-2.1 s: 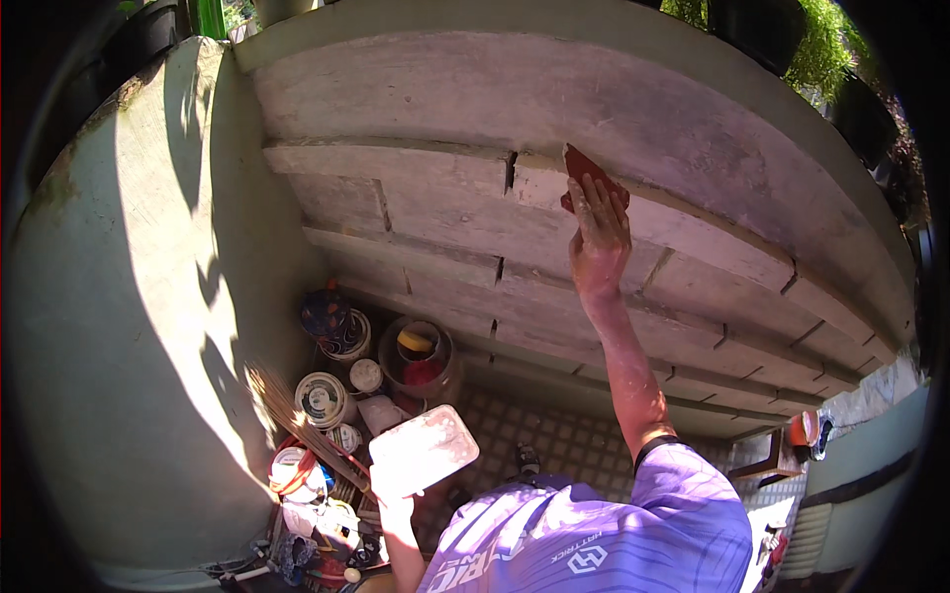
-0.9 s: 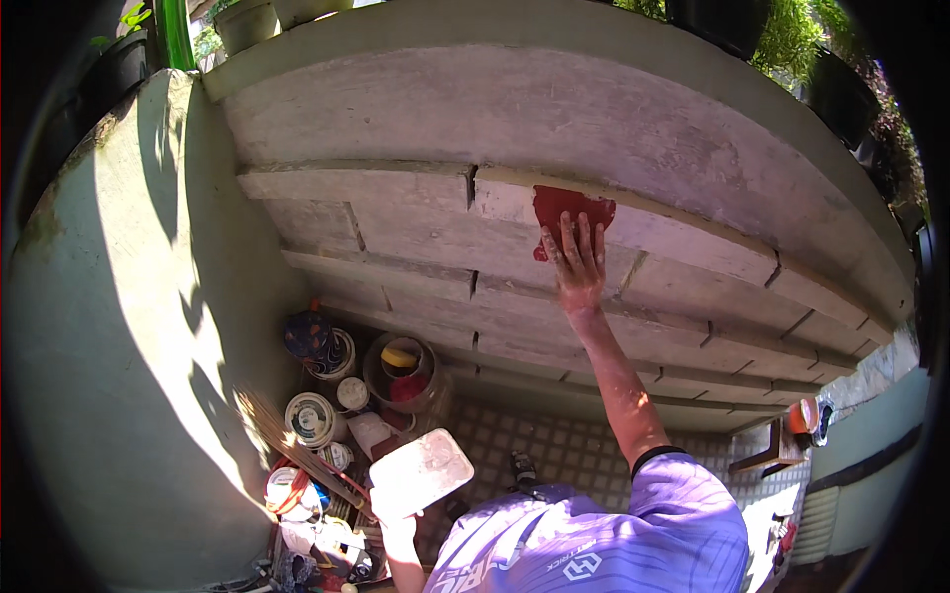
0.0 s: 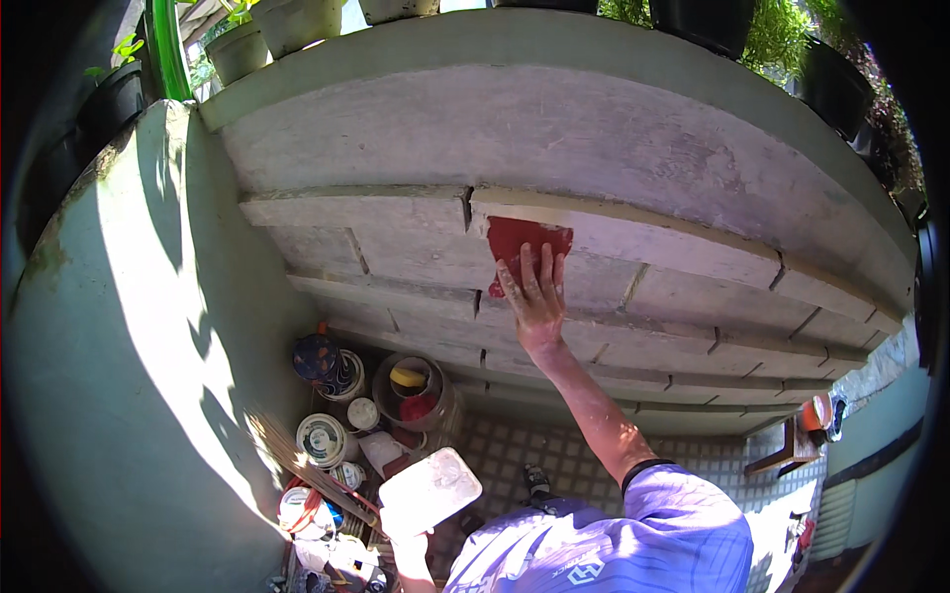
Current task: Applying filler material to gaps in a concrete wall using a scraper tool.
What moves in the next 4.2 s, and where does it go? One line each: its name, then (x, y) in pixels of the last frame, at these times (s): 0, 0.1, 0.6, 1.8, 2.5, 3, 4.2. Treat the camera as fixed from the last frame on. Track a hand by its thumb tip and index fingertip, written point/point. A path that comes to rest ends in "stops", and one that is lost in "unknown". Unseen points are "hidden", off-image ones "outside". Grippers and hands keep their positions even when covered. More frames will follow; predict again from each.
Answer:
red plastic scraper: (527, 249) (538, 235) (512, 220) (568, 286) (553, 274) (504, 289) (503, 239)
left hand: (409, 507)/(409, 499) (409, 508)/(410, 498) (414, 503)/(405, 489) (429, 498)/(416, 483) (429, 491)/(417, 474) unknown
right hand: (512, 289)/(499, 260) (518, 274)/(506, 244) (499, 263)/(482, 233) (566, 312)/(553, 289) (550, 306)/(538, 283) (506, 311)/(493, 286) (501, 274)/(485, 247)

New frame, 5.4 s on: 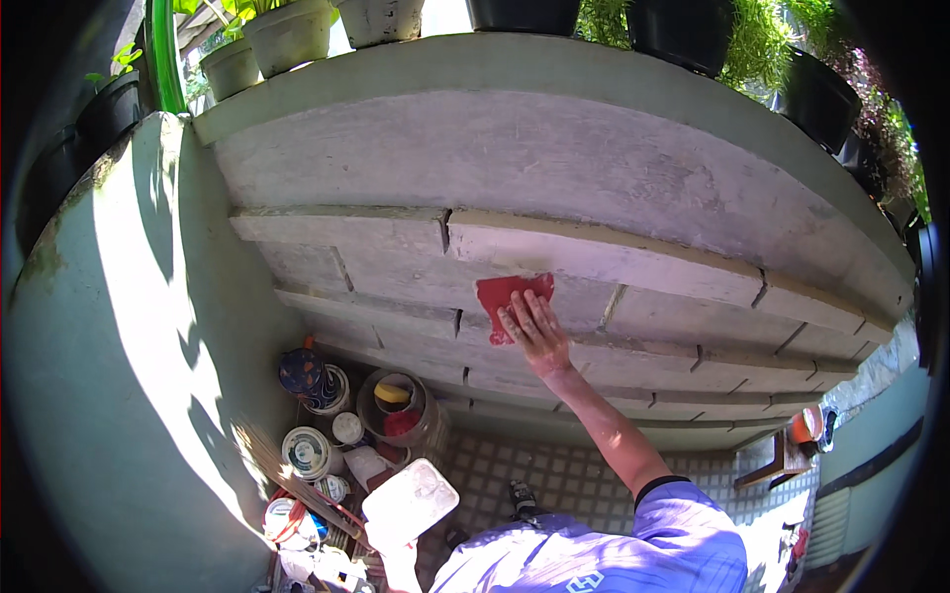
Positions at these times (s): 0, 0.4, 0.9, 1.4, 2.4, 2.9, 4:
red plastic scraper: (514, 302) (516, 328) (494, 349) (459, 450) (468, 497) (480, 464) (523, 384)
white rectangular filler tub: (411, 503) (420, 497) (437, 493) (445, 468) (447, 488) (446, 464) (485, 407)
left hand: (410, 517)/(398, 505) (417, 513)/(404, 501) (445, 516)/(427, 493) (413, 467)/(410, 449) (418, 483)/(423, 466) (424, 470)/(415, 446) (463, 422)/(448, 403)
right hand: (517, 327)/(501, 305) (522, 341)/(507, 323) (503, 365)/(487, 346) (469, 444)/(454, 425) (466, 487)/(453, 469) (480, 457)/(468, 441) (528, 368)/(517, 361)

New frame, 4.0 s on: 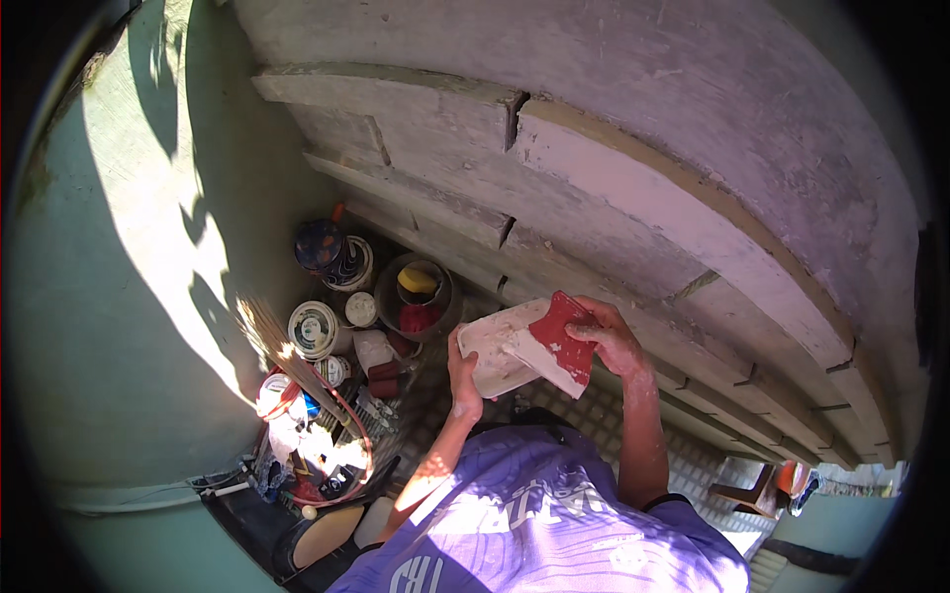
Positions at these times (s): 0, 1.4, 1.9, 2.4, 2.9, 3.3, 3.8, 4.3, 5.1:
red plastic scraper: (555, 342) (567, 195) (557, 195) (568, 191) (584, 179) (573, 199) (598, 197) (605, 188) (541, 246)
white rectangular filler tub: (505, 347) (383, 398) (383, 396) (383, 396) (386, 401) (389, 404) (394, 410) (399, 425) (396, 422)
left hand: (473, 359)/(465, 328) (346, 400)/(357, 389) (342, 401)/(353, 388) (346, 407)/(355, 402) (349, 413)/(358, 403) (352, 413)/(362, 405) (360, 417)/(370, 404) (357, 419)/(369, 400) (341, 435)/(349, 414)
right hand: (567, 328)/(557, 310) (573, 210)/(580, 187) (548, 231)/(534, 199) (549, 232)/(529, 199) (562, 223)/(541, 188) (570, 226)/(576, 208) (586, 234)/(568, 196) (578, 231)/(572, 196) (539, 275)/(518, 247)

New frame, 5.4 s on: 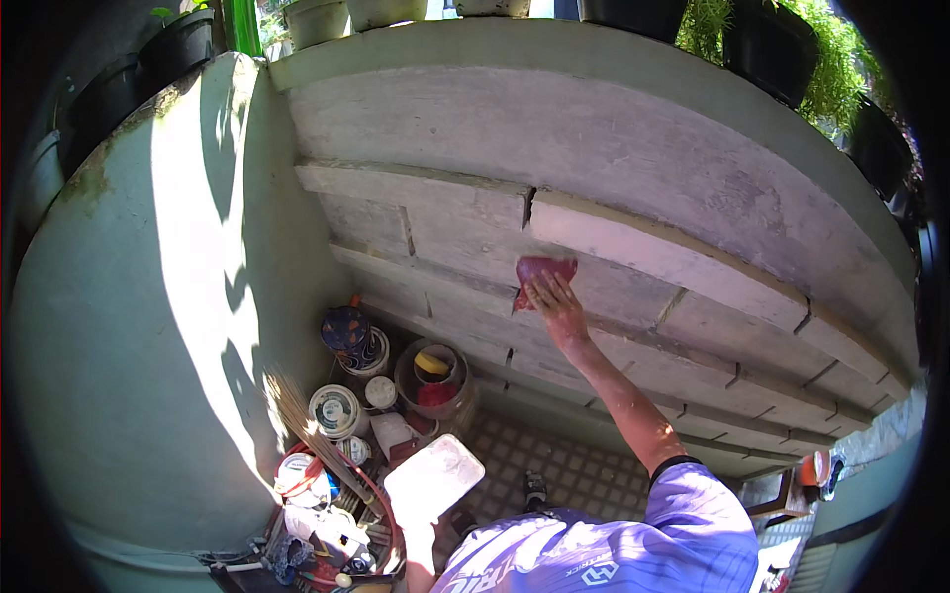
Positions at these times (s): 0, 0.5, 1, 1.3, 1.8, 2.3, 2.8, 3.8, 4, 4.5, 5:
red plastic scraper: (545, 279) (554, 272) (590, 305) (654, 267) (692, 297) (749, 314) (644, 400) (559, 516) (569, 515) (660, 496) (747, 447)
white rectangular filler tub: (435, 479) (431, 486) (450, 474) (459, 464) (466, 459) (481, 446) (543, 430) (535, 495) (545, 498) (615, 482) (683, 474)
left hand: (382, 495)/(386, 477) (384, 495)/(391, 478) (413, 470)/(421, 453) (422, 463)/(430, 447) (430, 470)/(429, 460) (444, 452)/(459, 441) (507, 431)/(505, 410) (510, 490)/(514, 466) (518, 495)/(523, 465) (589, 487)/(583, 460) (660, 472)/(653, 452)
right hand: (542, 308)/(523, 287) (549, 307)/(536, 281) (593, 326)/(581, 306) (636, 300)/(633, 278) (669, 320)/(675, 297) (729, 332)/(736, 311) (639, 416)/(651, 396) (572, 512)/(571, 500) (579, 511)/(583, 497) (674, 488)/(669, 477) (757, 453)/(755, 442)

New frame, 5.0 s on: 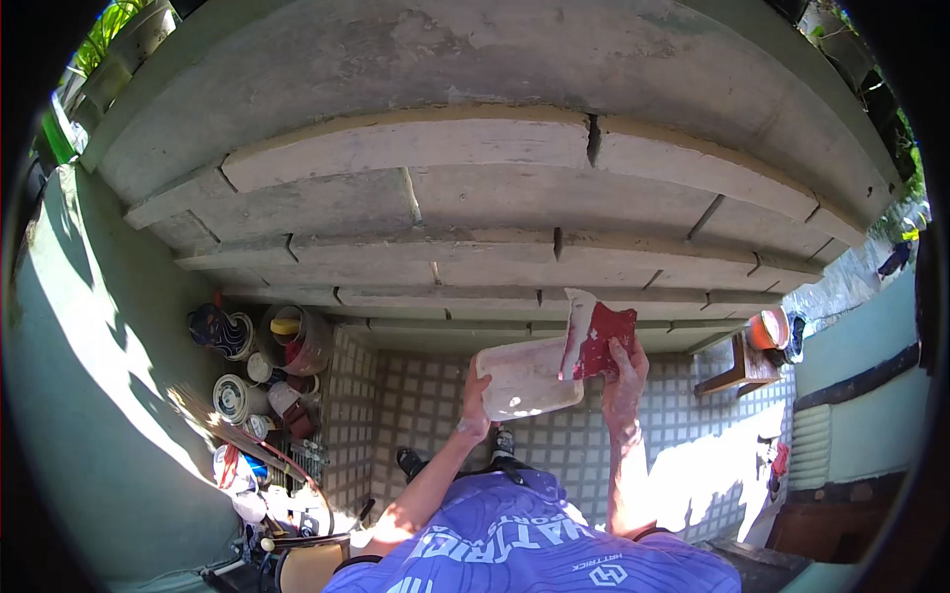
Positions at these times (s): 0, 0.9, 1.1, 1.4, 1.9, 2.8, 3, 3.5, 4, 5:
red plastic scraper: (595, 335) (530, 194) (520, 190) (495, 207) (563, 179) (492, 208) (574, 193) (505, 193) (524, 171) (497, 180)
white rectangular filler tub: (528, 378) (447, 393) (439, 392) (433, 393) (431, 403) (422, 412) (417, 413) (416, 417) (418, 417) (410, 409)
left hand: (486, 381)/(486, 356) (404, 394)/(421, 389) (390, 392)/(410, 391) (382, 394)/(398, 394) (382, 407)/(399, 407) (371, 423)/(392, 420) (364, 424)/(385, 421) (365, 429)/(387, 421) (371, 427)/(388, 421) (365, 421)/(379, 417)
right hand: (611, 342)/(611, 327) (514, 236)/(513, 192) (506, 224)/(512, 177) (493, 241)/(491, 200) (546, 211)/(543, 177) (507, 217)/(513, 202) (554, 214)/(572, 200) (503, 232)/(494, 186) (519, 219)/(513, 167) (507, 214)/(488, 173)

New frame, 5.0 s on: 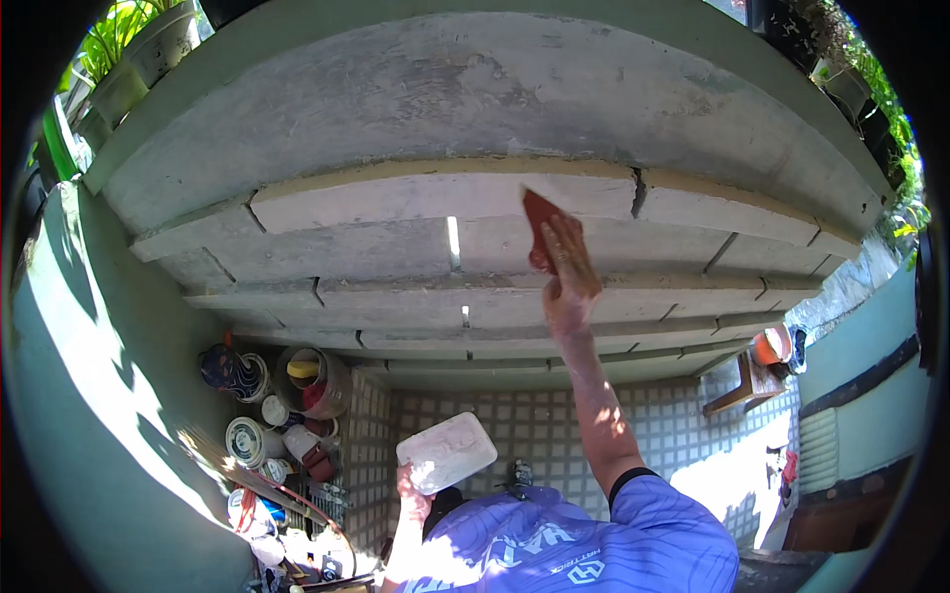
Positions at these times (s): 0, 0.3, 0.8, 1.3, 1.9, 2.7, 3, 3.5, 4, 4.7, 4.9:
red plastic scraper: (549, 231) (560, 203) (558, 253) (516, 257) (524, 280) (577, 221) (509, 259) (394, 276) (449, 346) (536, 443) (559, 439)
white rectangular filler tub: (447, 452) (451, 453) (446, 459) (456, 455) (453, 454) (463, 444) (466, 459) (428, 469) (403, 422) (500, 439) (518, 439)
left hand: (402, 467)/(413, 462) (405, 464)/(419, 460) (396, 478)/(411, 466) (406, 469)/(421, 460) (407, 465)/(424, 463) (414, 460)/(435, 453) (420, 475)/(439, 470) (405, 472)/(411, 458) (367, 432)/(370, 408) (473, 435)/(475, 409) (489, 439)/(490, 411)
right hand: (555, 263)/(545, 226) (574, 236)/(546, 198) (568, 270)/(549, 255) (525, 275)/(506, 257) (537, 300)/(517, 285) (578, 245)/(567, 222) (522, 278)/(501, 262) (418, 291)/(390, 281) (460, 344)/(467, 319) (539, 443)/(552, 416) (568, 440)/(581, 414)

